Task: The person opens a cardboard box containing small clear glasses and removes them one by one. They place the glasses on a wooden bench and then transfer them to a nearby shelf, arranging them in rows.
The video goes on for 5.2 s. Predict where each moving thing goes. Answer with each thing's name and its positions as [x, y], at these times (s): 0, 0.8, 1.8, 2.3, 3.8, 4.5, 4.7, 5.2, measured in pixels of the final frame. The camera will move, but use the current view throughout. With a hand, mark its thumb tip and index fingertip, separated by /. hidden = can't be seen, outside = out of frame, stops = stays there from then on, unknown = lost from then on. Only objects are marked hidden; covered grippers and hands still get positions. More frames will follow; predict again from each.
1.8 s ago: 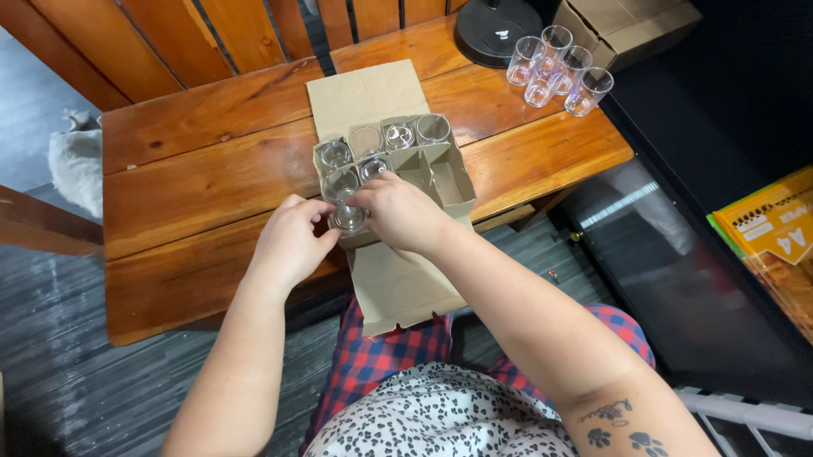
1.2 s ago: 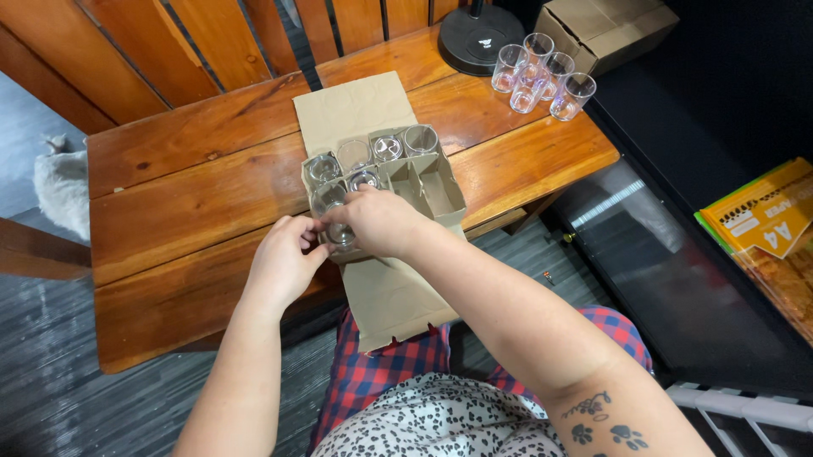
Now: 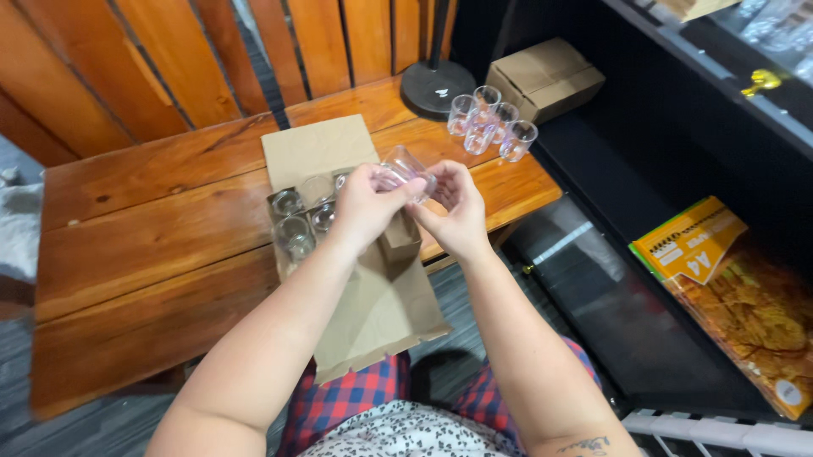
small clear glass: [405, 174] [497, 157] [497, 144] [498, 152] stops
small clear glass: [325, 215] [325, 215] [325, 215] [325, 215] [327, 218] [334, 201] [357, 181] [446, 169]
left hand: [427, 186]/[401, 182] [522, 184]/[502, 153] [521, 155]/[495, 145] [518, 179]/[499, 166] [316, 234]/[312, 222] [320, 218]/[316, 194] [354, 194]/[328, 187] [460, 195]/[439, 156]
right hand: [405, 211]/[432, 177] [501, 179]/[516, 161] [503, 156]/[516, 147] [498, 172]/[520, 160] [332, 247]/[340, 215] [324, 227]/[341, 196] [353, 202]/[376, 168] [458, 199]/[476, 169]

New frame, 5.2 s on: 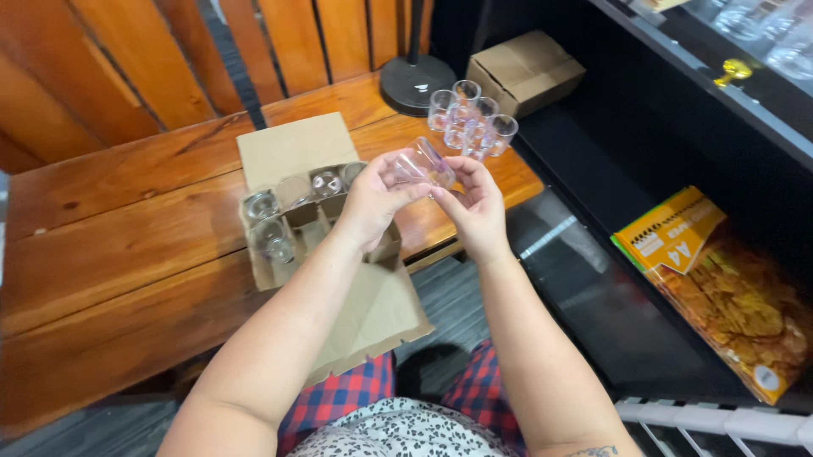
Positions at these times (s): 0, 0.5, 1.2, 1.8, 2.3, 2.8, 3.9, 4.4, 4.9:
small clear glass: [422, 166] [500, 188] [522, 162] [520, 155] stops
small clear glass: [272, 240] [272, 240] [272, 240] [272, 240] [272, 240] [272, 240] [272, 242] [267, 228] [375, 175]
left hand: [435, 192]/[414, 153] [514, 213]/[510, 163] [530, 175]/[521, 154] [528, 176]/[516, 152] [528, 184]/[515, 165] [435, 213]/[445, 181] [263, 269]/[252, 238] [263, 258]/[252, 218] [374, 203]/[356, 166]
right hand: [433, 197]/[451, 166] [495, 206]/[512, 177] [511, 168]/[540, 149] [510, 162]/[539, 141] [533, 176]/[554, 152] [436, 195]/[443, 177] [286, 271]/[281, 230] [268, 261]/[276, 217] [369, 211]/[391, 160]

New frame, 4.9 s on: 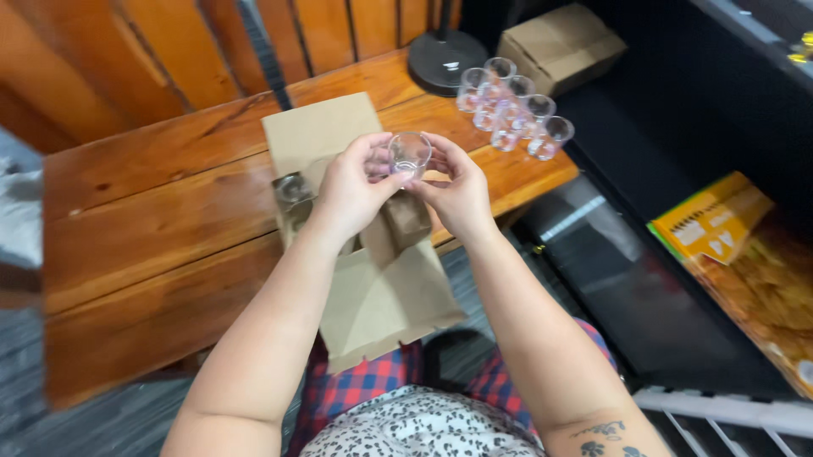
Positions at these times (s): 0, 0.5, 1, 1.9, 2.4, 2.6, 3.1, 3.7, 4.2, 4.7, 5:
small clear glass: [408, 155] [505, 156] [523, 154] stops
small clear glass: [388, 160] [388, 160] [388, 160] [388, 160] [388, 160] [388, 160] [388, 160] [386, 130] [433, 105] [435, 99] [438, 93]
left hand: [409, 184]/[390, 145] [529, 176]/[507, 142] [543, 171]/[524, 148] [548, 172]/[524, 157] [460, 193]/[453, 175] [400, 175]/[391, 154] [387, 182]/[379, 163] [397, 157]/[381, 121] [450, 123]/[429, 94] [456, 110]/[435, 89] [459, 105]/[436, 84]
right hand: [403, 192]/[426, 139] [503, 171]/[530, 151] [522, 162]/[548, 142] [529, 171]/[554, 155] [480, 171]/[487, 163] [433, 169]/[441, 151] [386, 177]/[393, 154] [395, 160]/[401, 121] [435, 130]/[454, 107] [433, 123]/[456, 89] [429, 121]/[455, 87]

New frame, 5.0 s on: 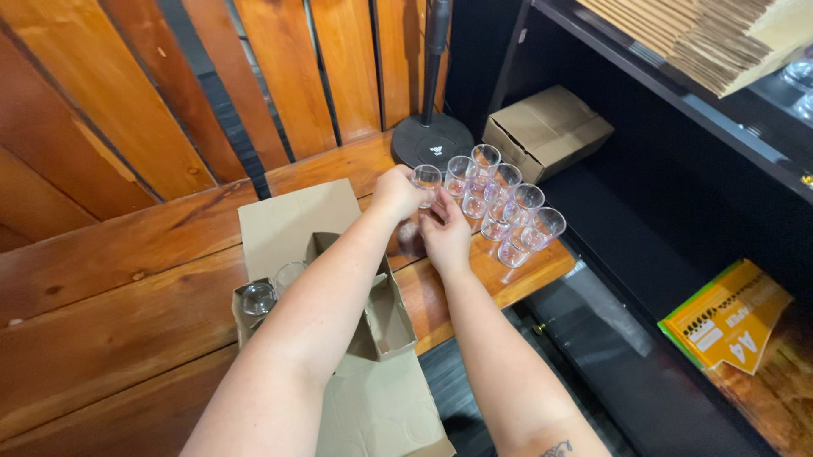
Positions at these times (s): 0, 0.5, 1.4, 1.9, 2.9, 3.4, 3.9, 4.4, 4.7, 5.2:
small clear glass: hidden hidden [333, 268] [332, 265] [358, 233] [420, 236] [445, 239] [448, 214] [454, 206] [456, 206]
left hand: [448, 202]/[425, 178] [454, 197]/[428, 174] [319, 279]/[318, 263] [321, 291]/[320, 275] [347, 247]/[335, 254] [438, 260]/[415, 247] [473, 274]/[448, 257] [474, 243]/[444, 210] [475, 234]/[444, 210] [475, 236]/[455, 222]
right hand: [417, 215]/[445, 181] [418, 215]/[447, 182] [341, 270]/[340, 250] [330, 293]/[334, 266] [361, 266]/[365, 222] [421, 278]/[447, 256] [449, 265]/[463, 245] [452, 232]/[466, 220] [455, 227]/[471, 215] [461, 228]/[473, 219]

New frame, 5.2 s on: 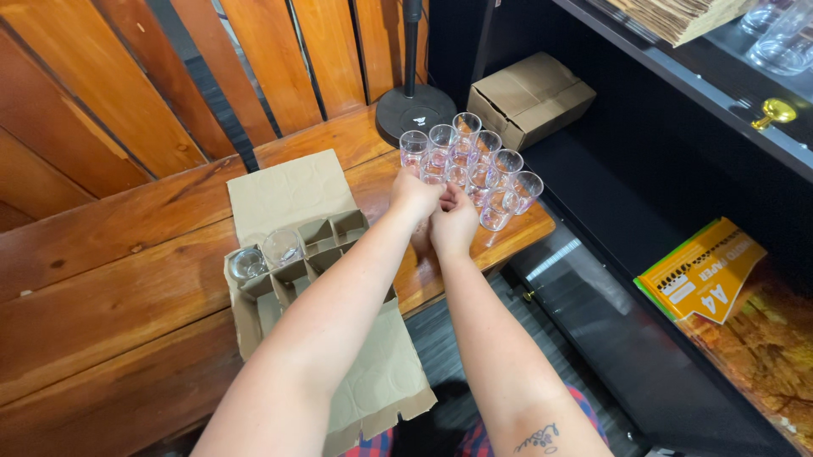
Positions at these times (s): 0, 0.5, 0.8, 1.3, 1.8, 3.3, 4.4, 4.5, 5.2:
small clear glass: [283, 249] [283, 249] [283, 249] [278, 244] [278, 240] [446, 202] stops
left hand: [447, 190]/[429, 179] [351, 228]/[341, 212] [275, 261]/[260, 237] [279, 269]/[267, 239] [276, 265]/[270, 239] [450, 220]/[442, 187] [454, 219]/[438, 205] [450, 228]/[438, 207] [235, 281]/[234, 268]
right hand: [435, 185]/[448, 177] [421, 201]/[422, 194] [356, 207]/[357, 193] [296, 260]/[292, 228] [284, 263]/[289, 230] [448, 214]/[471, 191] [459, 223]/[472, 201] [456, 230]/[456, 216] [278, 265]/[272, 252]

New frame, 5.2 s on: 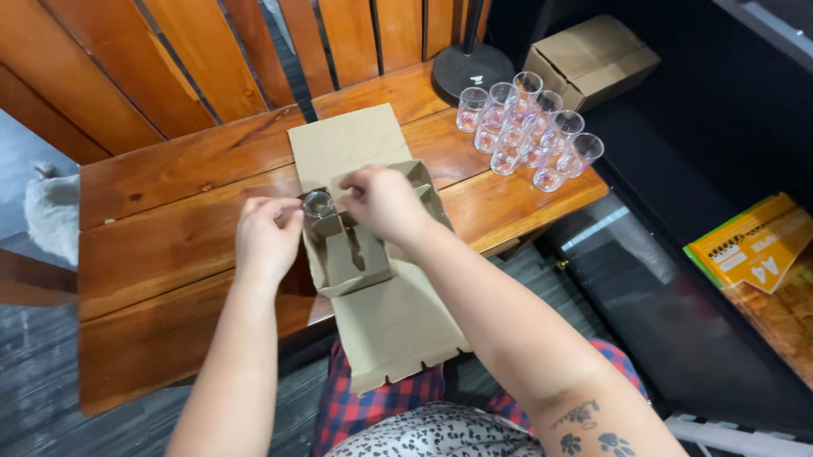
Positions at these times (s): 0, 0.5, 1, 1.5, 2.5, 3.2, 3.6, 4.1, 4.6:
small clear glass: [318, 204] [311, 202] [308, 192] [403, 175] [523, 180] stops
cardboard box with dividers: [379, 228] [379, 228] [379, 228] [379, 228] [379, 228] [379, 228] [379, 228] [368, 237] [367, 245]
left hand: [301, 221]/[300, 209] [300, 217]/[300, 206] [286, 205]/[284, 200] [381, 171]/[387, 183] [540, 209]/[515, 181] [539, 219]/[519, 202] [380, 323]/[391, 313] [340, 383]/[355, 363] [335, 312]/[295, 275]
right hand: [345, 207]/[341, 193] [309, 224]/[323, 202] [298, 215]/[321, 193] [391, 189]/[418, 151] [520, 198]/[542, 184] [529, 203]/[545, 194] [483, 277]/[483, 258] [477, 332]/[458, 314] [449, 262]/[448, 237]

